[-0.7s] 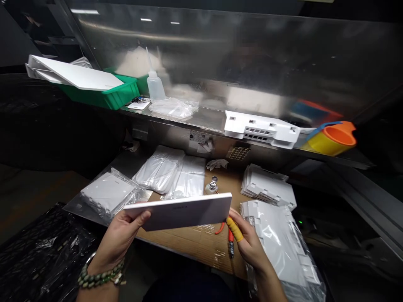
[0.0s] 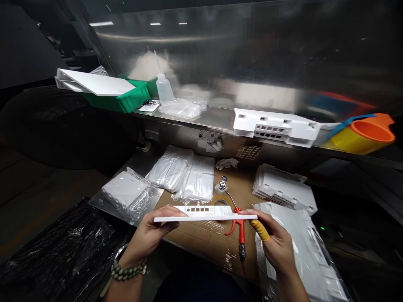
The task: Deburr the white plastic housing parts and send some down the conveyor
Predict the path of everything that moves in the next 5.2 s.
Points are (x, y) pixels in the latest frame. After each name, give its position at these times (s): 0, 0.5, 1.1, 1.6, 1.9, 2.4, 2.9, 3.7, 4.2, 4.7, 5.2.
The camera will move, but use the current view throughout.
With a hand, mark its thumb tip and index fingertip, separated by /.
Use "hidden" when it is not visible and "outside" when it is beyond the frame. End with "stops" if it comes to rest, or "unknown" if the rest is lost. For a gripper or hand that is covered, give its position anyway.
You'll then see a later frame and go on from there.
white plastic housing: (205, 215) (163, 221) (132, 209) (136, 201) (133, 197) (130, 196) (142, 197) (146, 198) (144, 199) (144, 204) (149, 201)
small white wiping wad: hidden hidden hidden hidden hidden (222, 184) (137, 207) (133, 205) (162, 186) (168, 197) (151, 224)
left hand: (179, 221)/(183, 218) (153, 227)/(156, 220) (127, 218)/(129, 213) (131, 213)/(134, 203) (130, 209)/(129, 200) (124, 213)/(121, 203) (136, 213)/(139, 203) (139, 215)/(141, 205) (138, 214)/(138, 206) (133, 213)/(135, 206) (105, 193)/(136, 188)
right hand: (251, 222)/(247, 211) (229, 201)/(225, 197) (229, 192)/(228, 185) (221, 187)/(223, 185) (224, 186)/(224, 185) (223, 187)/(222, 185) (145, 212)/(138, 206) (138, 209)/(135, 207) (164, 189)/(163, 191) (169, 202)/(171, 199) (155, 228)/(151, 224)

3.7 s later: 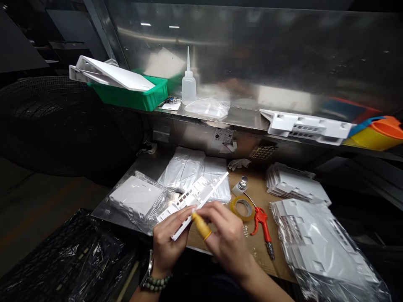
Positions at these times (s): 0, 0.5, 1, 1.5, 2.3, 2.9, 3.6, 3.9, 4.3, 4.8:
white plastic housing: (195, 202) (193, 204) (196, 209) (205, 205) (200, 200) (197, 198) (174, 218) (174, 222) (185, 241) (190, 248)
small white wiping wad: (194, 211) (213, 188) (236, 199) (220, 230) hidden hidden (236, 214) (236, 214) (241, 202) (238, 203)
left hand: (189, 222)/(196, 211) (187, 222)/(193, 213) (185, 221)/(187, 213) (155, 199)/(182, 193) (188, 194)/(197, 185) (175, 197)/(187, 188) (138, 225)/(142, 200) (143, 233)/(150, 204) (158, 257)/(159, 222) (183, 252)/(175, 213)
right hand: (202, 215)/(197, 214) (217, 192)/(214, 194) (243, 205)/(239, 201) (226, 235)/(221, 230) (195, 249)/(191, 247) (191, 248)/(186, 244) (246, 217)/(239, 213) (242, 222)/(236, 219) (250, 205)/(242, 200) (245, 212)/(240, 206)

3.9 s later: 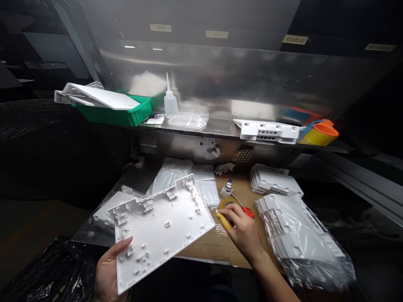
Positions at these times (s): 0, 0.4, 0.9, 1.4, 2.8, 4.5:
white plastic housing: (162, 229) (174, 246) (176, 247) (186, 232) (256, 251) (196, 213)
small white wiping wad: (217, 211) (218, 198) (218, 201) (196, 223) hidden hidden
left hand: (131, 242)/(138, 214) (146, 264)/(147, 231) (169, 251)/(161, 218) (189, 247)/(186, 222) (215, 205)/(218, 214) (200, 191)/(200, 193)
right hand: (222, 217)/(218, 215) (225, 199)/(218, 197) (224, 208)/(219, 203) (201, 231)/(195, 227) (289, 255)/(276, 247) (217, 199)/(210, 206)

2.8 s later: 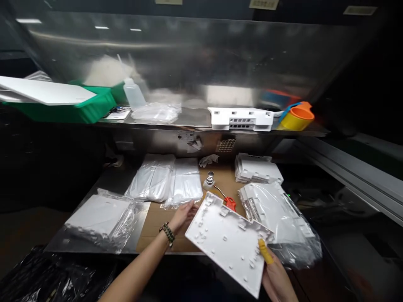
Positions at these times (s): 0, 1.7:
white plastic housing: (229, 242) (172, 209)
left hand: (192, 200)/(197, 208) (180, 186)/(181, 188)
right hand: (258, 243)/(250, 235) (194, 194)/(188, 201)

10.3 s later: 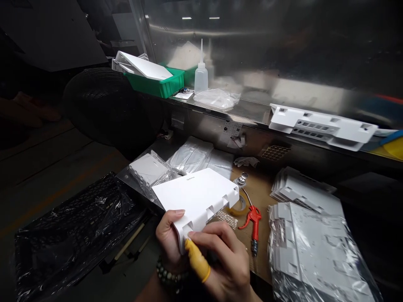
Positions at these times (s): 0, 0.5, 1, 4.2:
small white wiping wad: (187, 237) (208, 220) (211, 220) hidden
right hand: (200, 245)/(196, 236) (213, 227)/(208, 224) (215, 228)/(210, 225) (187, 281)/(181, 277)

